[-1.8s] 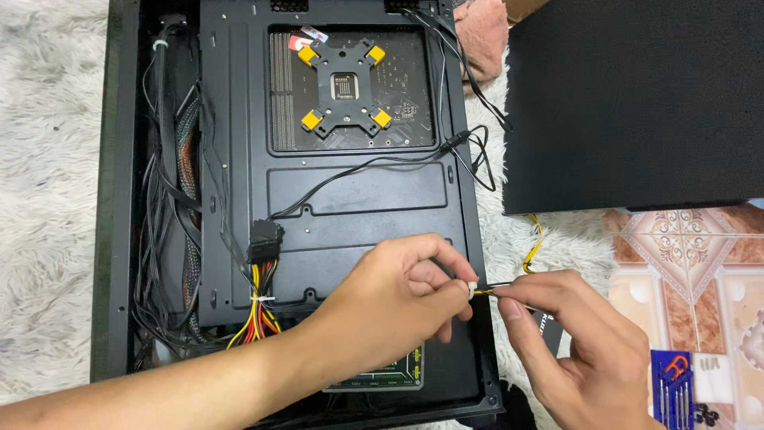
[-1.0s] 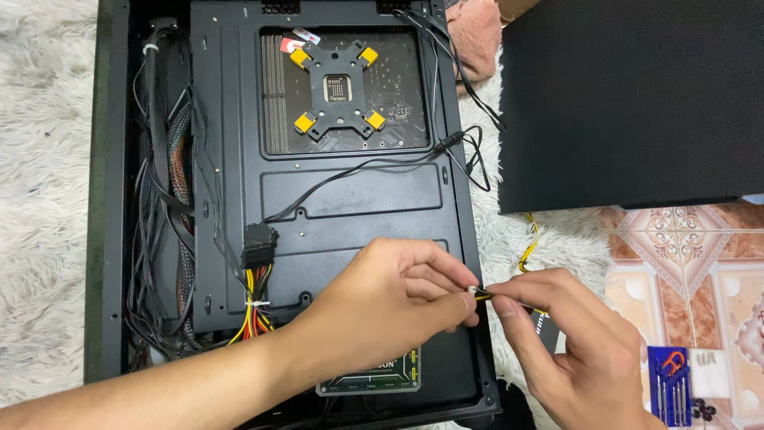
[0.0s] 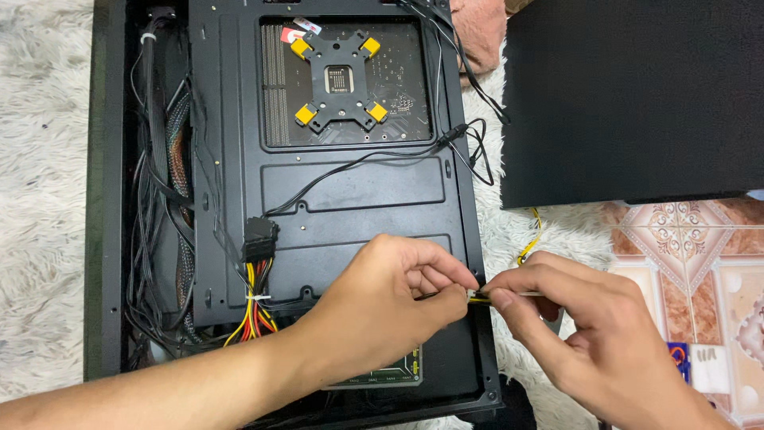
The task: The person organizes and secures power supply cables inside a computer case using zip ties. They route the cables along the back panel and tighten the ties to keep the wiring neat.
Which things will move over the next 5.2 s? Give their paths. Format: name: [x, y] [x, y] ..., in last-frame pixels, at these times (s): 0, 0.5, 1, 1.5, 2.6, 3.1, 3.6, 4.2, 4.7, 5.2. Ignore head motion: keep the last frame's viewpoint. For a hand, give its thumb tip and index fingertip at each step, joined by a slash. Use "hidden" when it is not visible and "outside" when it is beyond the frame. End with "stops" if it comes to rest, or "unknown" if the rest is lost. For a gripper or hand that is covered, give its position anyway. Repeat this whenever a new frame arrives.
yellow and black power cable bundle: [479, 299] [498, 284] [520, 286] [578, 268] [487, 243] [469, 235] [470, 237] stops
white zip tie: [472, 294] [469, 288] [479, 286] hidden [474, 270] [467, 268] [460, 266] [476, 277] hidden hidden
left hand: [462, 298]/[479, 296] [457, 280]/[469, 262] [478, 280]/[484, 282] [480, 281]/[484, 270] [460, 254]/[466, 230] [453, 248]/[460, 222] [452, 249]/[459, 224] [455, 249]/[461, 228] [456, 250]/[463, 229] [456, 251]/[465, 233]
right hand: [497, 300]/[489, 303] [534, 303]/[525, 311] [505, 340]/[499, 331] [495, 298]/[493, 269] [499, 303]/[489, 275] [504, 294]/[489, 280] [497, 301]/[472, 272] [512, 305]/[488, 281] [489, 303]/[454, 285] [487, 310]/[459, 291]

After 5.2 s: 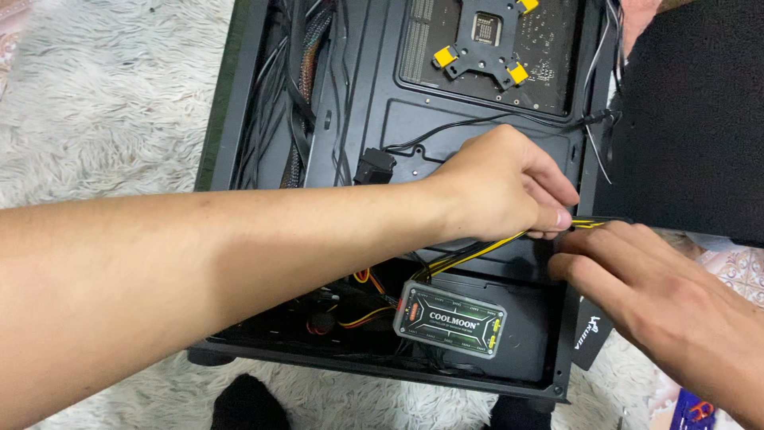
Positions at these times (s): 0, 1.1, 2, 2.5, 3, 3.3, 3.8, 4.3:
yellow and black power cable bundle: [583, 222] [588, 216] [587, 223] [575, 227] [590, 228] [588, 223] [601, 218] [611, 216]
white zip tie: hidden hidden hidden [566, 276] [544, 274] [549, 267] [559, 263] [571, 258]
left hand: [567, 226]/[577, 212] [564, 221]/[572, 205] [546, 224]/[558, 221] [544, 229]/[556, 226] [548, 227]/[558, 225] [546, 224]/[536, 232] [561, 257]/[531, 268] [546, 242]/[533, 251]
right hand: [585, 293]/[554, 268] [618, 285]/[629, 251] [596, 271]/[554, 256] [578, 281]/[583, 243] [564, 281]/[581, 276] [566, 273]/[582, 269] [560, 273]/[574, 265] [565, 283]/[574, 277]

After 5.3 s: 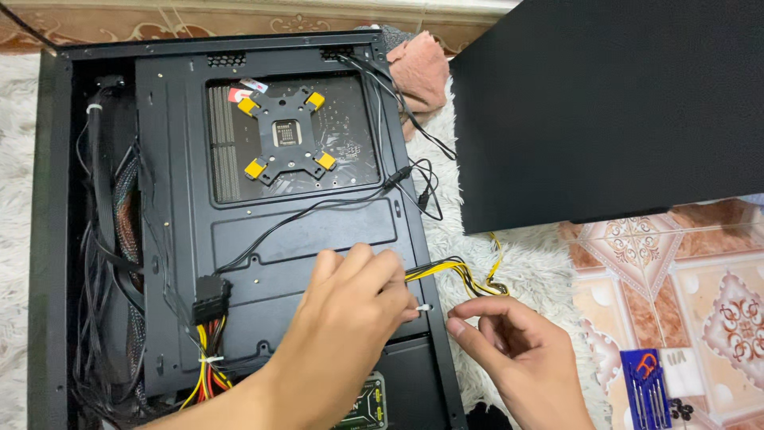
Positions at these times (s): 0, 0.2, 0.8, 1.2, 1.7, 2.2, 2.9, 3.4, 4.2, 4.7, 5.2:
left hand: [410, 305]/[398, 322] [409, 312]/[409, 327] [418, 313]/[423, 310] [411, 312]/[417, 304] [414, 312]/[422, 301] [406, 311]/[409, 295] [416, 325]/[420, 313] [419, 328]/[419, 316] [398, 326]/[419, 298] [417, 312]/[423, 309] [419, 314]/[415, 314]
right hand: [452, 327]/[453, 316] [453, 324]/[453, 316] [451, 324]/[452, 314] [457, 319]/[460, 313] [460, 314]/[457, 307] [455, 317]/[458, 308] [457, 311]/[459, 305] [449, 318]/[440, 299] [423, 334]/[410, 316] [416, 336]/[411, 327] [424, 339]/[410, 328]

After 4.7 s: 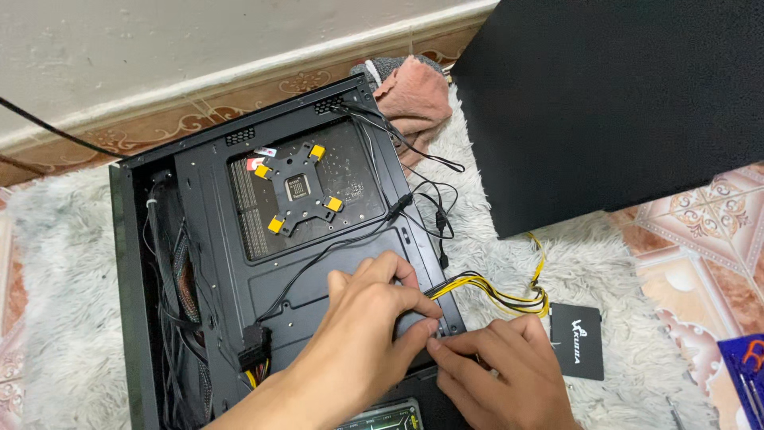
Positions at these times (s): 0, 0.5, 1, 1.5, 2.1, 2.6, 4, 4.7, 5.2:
yellow and black power cable bundle: [456, 282] [456, 282] [450, 278] [447, 276] [460, 274] [451, 280] [448, 278] [446, 279] [437, 287]
white zip tie: [436, 337] hidden hidden hidden hidden hidden [453, 318] [450, 328] [449, 334]
left hand: [437, 329]/[443, 324] [442, 330]/[438, 330] [436, 332]/[434, 321] [436, 330]/[431, 324] [440, 327]/[431, 306] [445, 332]/[444, 322] [445, 325]/[441, 306] [460, 369]/[430, 336] [442, 343]/[438, 339]
right hand: [438, 353]/[429, 346] [446, 355]/[428, 347] [450, 359]/[439, 350] [451, 354]/[451, 358] [586, 367]/[571, 360] [567, 403]/[573, 401] [471, 341]/[474, 344] [540, 368]/[543, 358] [464, 331]/[452, 317]

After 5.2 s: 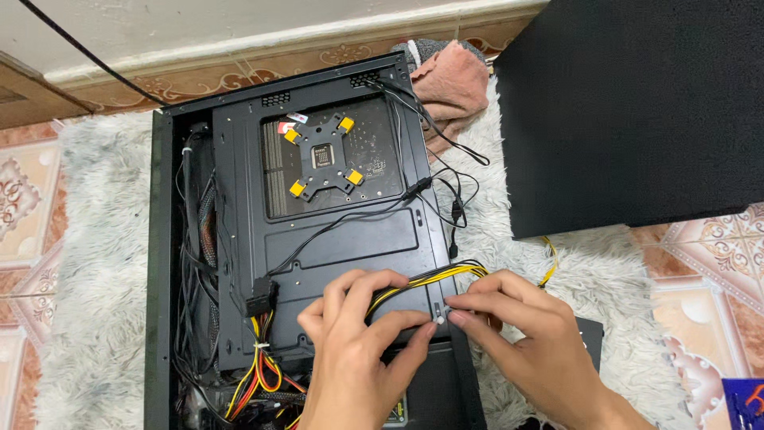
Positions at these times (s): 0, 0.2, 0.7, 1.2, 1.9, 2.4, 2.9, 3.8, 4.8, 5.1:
yellow and black power cable bundle: [436, 274] [435, 275] [434, 286] [463, 292] [437, 306] [410, 318] [420, 317] [417, 315] [452, 297] [449, 288]
white zip tie: [439, 319] [438, 316] [434, 316] [434, 312] stops
left hand: [431, 326]/[428, 322] [432, 321]/[431, 315] [413, 309]/[416, 276] [434, 322]/[438, 304] [433, 313]/[435, 316] [433, 316]/[427, 296] [427, 309]/[436, 291] [417, 301]/[411, 280] [426, 314]/[435, 288] [424, 312]/[429, 295]
right hand: [454, 319]/[445, 304] [452, 314]/[448, 311] [450, 317]/[450, 310] [452, 316]/[451, 311] [448, 309]/[447, 305] [442, 314]/[429, 299] [443, 311]/[435, 305] [440, 311]/[435, 314] [467, 290]/[471, 291] [459, 275]/[468, 275]

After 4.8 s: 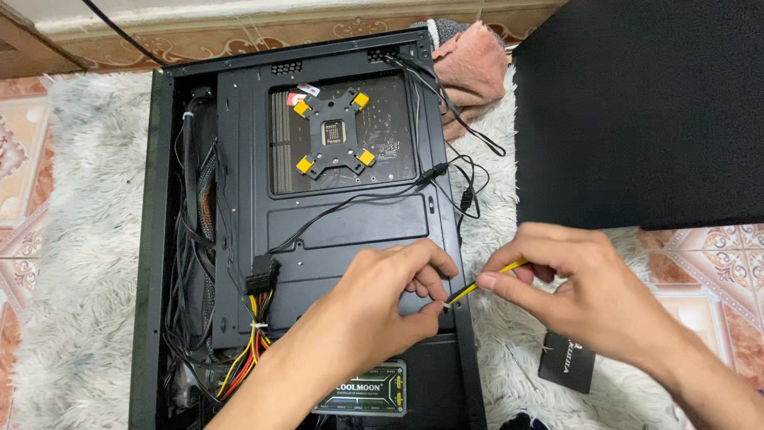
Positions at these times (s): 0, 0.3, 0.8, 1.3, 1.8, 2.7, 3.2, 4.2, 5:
yellow and black power cable bundle: [466, 290] [464, 281] [456, 291] [412, 325] [416, 321] [410, 320] [413, 320] [418, 321] [422, 322]
left hand: [438, 306]/[449, 280] [435, 304]/[442, 287] [438, 309]/[440, 287] [433, 312]/[437, 295] [429, 308]/[437, 293] [332, 358]/[350, 342] [318, 333]/[335, 339] [307, 380]/[317, 370] [341, 363]/[345, 348]
right hand: [482, 284]/[486, 285] [475, 268]/[483, 269] [462, 300]/[450, 284] [459, 317]/[448, 311] [447, 314]/[444, 313] [453, 319]/[445, 316] [449, 319]/[452, 321] [450, 321]/[444, 319] [453, 322]/[456, 322]

